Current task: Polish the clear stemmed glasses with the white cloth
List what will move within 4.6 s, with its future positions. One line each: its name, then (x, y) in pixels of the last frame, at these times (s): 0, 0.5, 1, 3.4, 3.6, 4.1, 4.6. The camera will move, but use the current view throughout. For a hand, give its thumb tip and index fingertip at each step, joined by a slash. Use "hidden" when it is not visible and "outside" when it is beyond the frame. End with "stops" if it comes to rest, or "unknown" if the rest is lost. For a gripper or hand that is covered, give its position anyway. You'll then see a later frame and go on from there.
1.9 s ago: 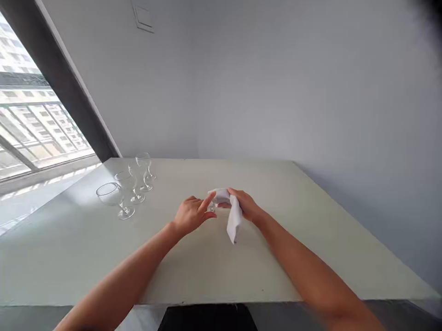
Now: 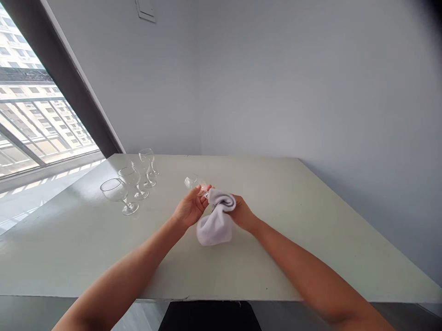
white cloth: (216, 219) (198, 253) (210, 244) stops
clear stemmed glass: (198, 188) (188, 186) (200, 183) (287, 166) stops
clear stemmed glass: (148, 161) (148, 161) (148, 161) hidden (156, 162) (175, 164) (186, 180)
left hand: (201, 186)/(204, 187) (193, 182)/(184, 176) (211, 196)/(195, 178) unknown
right hand: (217, 209)/(216, 208) (207, 233)/(207, 220) (209, 188)/(207, 188) unknown

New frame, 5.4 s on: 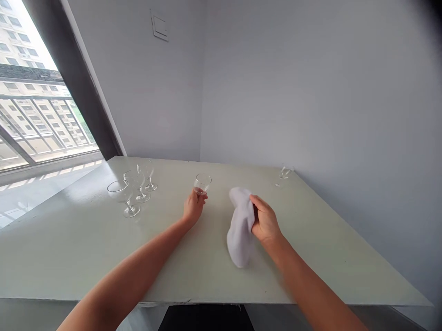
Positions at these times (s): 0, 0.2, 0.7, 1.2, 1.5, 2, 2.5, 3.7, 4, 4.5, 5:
white cloth: (240, 225) (236, 199) (215, 220) (229, 217) (223, 220) (229, 219) (230, 218) (231, 206) (232, 203) (245, 214) (228, 216)
clear stemmed glass: (202, 186) (211, 189) (218, 199) (229, 200) (228, 203) (231, 206) (230, 204) (224, 207) (223, 205) (235, 202) (234, 195)
left hand: (204, 194)/(203, 192) (208, 197)/(206, 191) (211, 200)/(213, 193) (220, 205)/(223, 194) (216, 205)/(223, 198) (226, 215)/(225, 206) (224, 210)/(224, 204) (218, 207)/(210, 214) (215, 207)/(213, 213) (226, 211)/(227, 200) unknown
right hand: (252, 195)/(255, 206) (244, 185)/(246, 193) (222, 211)/(215, 204) (242, 208)/(233, 201) (233, 211)/(227, 204) (236, 223)/(229, 217) (238, 213)/(231, 208) unknown

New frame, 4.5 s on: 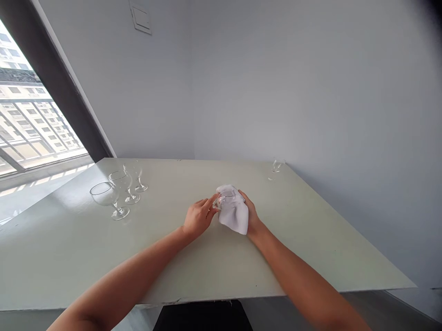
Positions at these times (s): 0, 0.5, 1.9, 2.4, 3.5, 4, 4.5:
white cloth: (233, 211) (214, 213) (215, 227) (215, 227) (212, 218) (210, 217) (219, 215)
clear stemmed glass: (222, 199) (220, 192) (188, 186) (228, 190) (260, 168) stops
right hand: (239, 190)/(228, 196) (220, 201)/(215, 202) (219, 207)/(219, 197) (217, 202)/(214, 199) (237, 190)/(238, 194) (219, 205)/(223, 212) (229, 198)/(230, 198)

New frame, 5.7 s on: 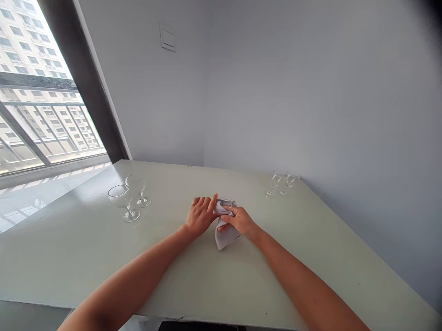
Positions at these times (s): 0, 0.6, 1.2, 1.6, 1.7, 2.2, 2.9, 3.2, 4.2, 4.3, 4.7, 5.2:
white cloth: (224, 227) (225, 221) (229, 219) (234, 221) (230, 216) (227, 215) (239, 206) (226, 203) (228, 213) (229, 219) (223, 233) (230, 208)
clear stemmed glass: (221, 206) (223, 206) (227, 205) (229, 207) (228, 205) (226, 204) (224, 209) (221, 202) (231, 203) (230, 202) (218, 205) (214, 202)
left hand: (220, 212)/(218, 195) (217, 212)/(222, 201) (221, 214)/(222, 206) (222, 215)/(222, 210) (222, 215)/(221, 206) (218, 212)/(219, 204) (216, 210)/(209, 219) (213, 210)/(208, 215) (222, 216)/(225, 199) (225, 220)/(227, 200) (221, 212)/(224, 202) (221, 209)/(215, 197)
right hand: (222, 214)/(218, 208) (227, 215)/(224, 214) (233, 211)/(229, 212) (234, 216)/(229, 214) (234, 210)/(229, 210) (233, 209)/(229, 209) (245, 210)/(236, 205) (226, 223)/(217, 208) (224, 212)/(220, 205) (226, 211)/(223, 207) (223, 220)/(220, 224) (223, 217)/(225, 218)

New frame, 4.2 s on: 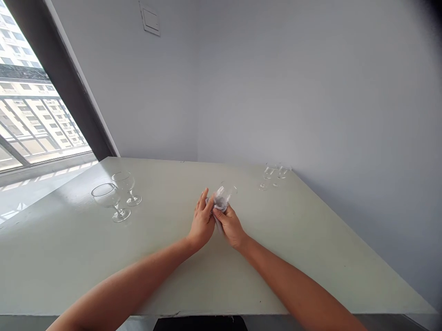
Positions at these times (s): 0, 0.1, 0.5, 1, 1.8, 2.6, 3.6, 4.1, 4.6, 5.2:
white cloth: (220, 207) (222, 213) (216, 227) (223, 202) (229, 205) (220, 211) (205, 244) stops
clear stemmed glass: (223, 198) (222, 196) (210, 200) (206, 197) (204, 202) (199, 197) (230, 194) (255, 178) (257, 174) (257, 172)
left hand: (215, 211)/(217, 193) (218, 214)/(219, 194) (214, 207)/(217, 197) (214, 204)/(207, 192) (207, 196)/(204, 193) (201, 192)/(201, 191) (225, 220)/(216, 194) (217, 215)/(220, 208) (215, 214)/(220, 211) (214, 211)/(218, 208)
right hand: (217, 207)/(213, 200) (219, 205)/(215, 201) (216, 214)/(213, 219) (216, 212)/(218, 212) (225, 204)/(225, 205) (223, 202)/(221, 201) (226, 201)/(225, 201) (251, 185)/(252, 190) (251, 181)/(253, 185) (252, 180)/(255, 182)

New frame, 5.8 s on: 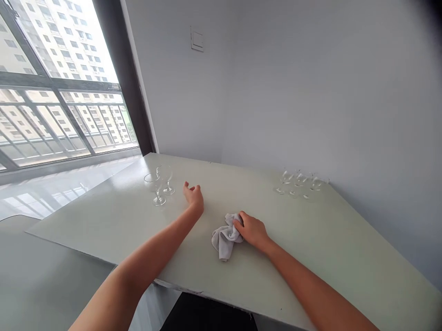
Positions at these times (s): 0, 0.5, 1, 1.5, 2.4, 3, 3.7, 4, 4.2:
white cloth: (227, 235) (238, 231) (240, 228) (257, 214) (237, 223) (249, 218) (255, 228) (251, 219) (244, 216)
clear stemmed glass: (165, 180) (174, 181) (183, 181) (224, 191) (235, 209) (244, 205) (242, 219) (242, 209) (239, 207)
right hand: (234, 220)/(239, 223) (248, 214)/(247, 212) (248, 217)/(257, 225) (268, 198)/(265, 196) (241, 213)/(236, 218) (252, 212)/(245, 211) (257, 230)/(252, 227) (253, 217)/(248, 215) (249, 217)/(242, 213)

